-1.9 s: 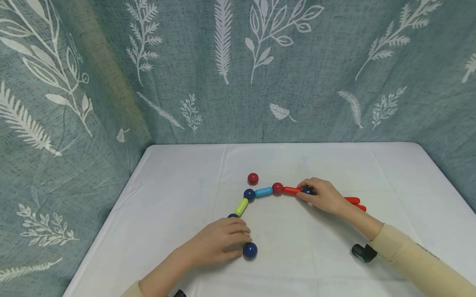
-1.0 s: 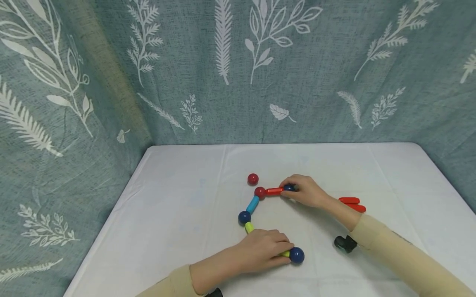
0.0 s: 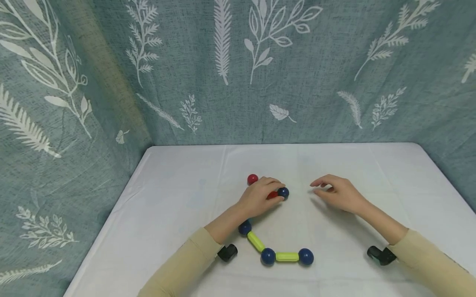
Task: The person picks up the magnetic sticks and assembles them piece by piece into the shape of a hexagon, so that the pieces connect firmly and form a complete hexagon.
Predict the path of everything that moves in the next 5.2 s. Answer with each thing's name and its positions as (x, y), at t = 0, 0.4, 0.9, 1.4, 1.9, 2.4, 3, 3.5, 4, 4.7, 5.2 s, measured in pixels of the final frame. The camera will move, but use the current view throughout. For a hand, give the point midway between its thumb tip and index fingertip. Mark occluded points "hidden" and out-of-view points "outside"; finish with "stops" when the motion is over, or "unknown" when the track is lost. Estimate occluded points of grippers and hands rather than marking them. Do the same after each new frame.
chain of magnetic sticks and balls: (245, 228) (245, 228) (245, 228) (244, 232) (242, 239) (240, 241) (238, 247) stops
red magnetic stick: (349, 201) (349, 201) (341, 196) (301, 195) (291, 195) (288, 196) (282, 199) (282, 199) (282, 198) (283, 198) (287, 198)
red magnetic ball: (252, 179) (252, 179) (252, 179) (252, 179) (252, 179) (252, 179) (252, 179) (261, 176) (296, 189) (297, 197) (297, 197)
left hand: (274, 191) (274, 190) (274, 190) (272, 191) (266, 194) (272, 195) (268, 197) (267, 198) (268, 197) (268, 197) (284, 196)
right hand: (301, 187) (327, 193) (322, 195) (285, 194) (277, 195) (276, 196) (251, 173) (248, 177) (283, 187) (284, 195) (286, 196)

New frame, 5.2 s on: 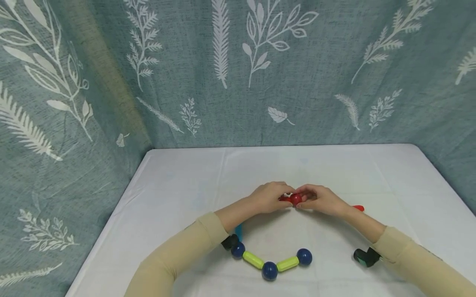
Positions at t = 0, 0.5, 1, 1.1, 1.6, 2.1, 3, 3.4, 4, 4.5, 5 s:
chain of magnetic sticks and balls: (238, 249) (238, 250) (238, 250) (238, 250) (238, 251) (240, 210) (244, 199) (253, 215) (259, 215) (254, 204) (253, 199)
red magnetic stick: (285, 199) (284, 198) (284, 197) (284, 197) (291, 195) (298, 193) (295, 196) (296, 196) (303, 184) stops
red magnetic stick: (358, 208) (337, 206) (318, 204) (313, 204) (305, 207) (316, 216) (300, 219) (300, 220) (306, 213) stops
red magnetic ball: (295, 199) (296, 200) (296, 200) (296, 200) (295, 199) (313, 197) hidden hidden hidden (312, 198) (312, 196)
left hand: (283, 198) (284, 197) (283, 197) (283, 197) (290, 222) (276, 241) (280, 230) (255, 181) (253, 179) (255, 201) (251, 196)
right hand: (285, 197) (324, 204) (304, 205) (300, 205) (285, 199) (295, 197) (288, 220) (282, 194) (285, 181) (290, 192) (294, 192)

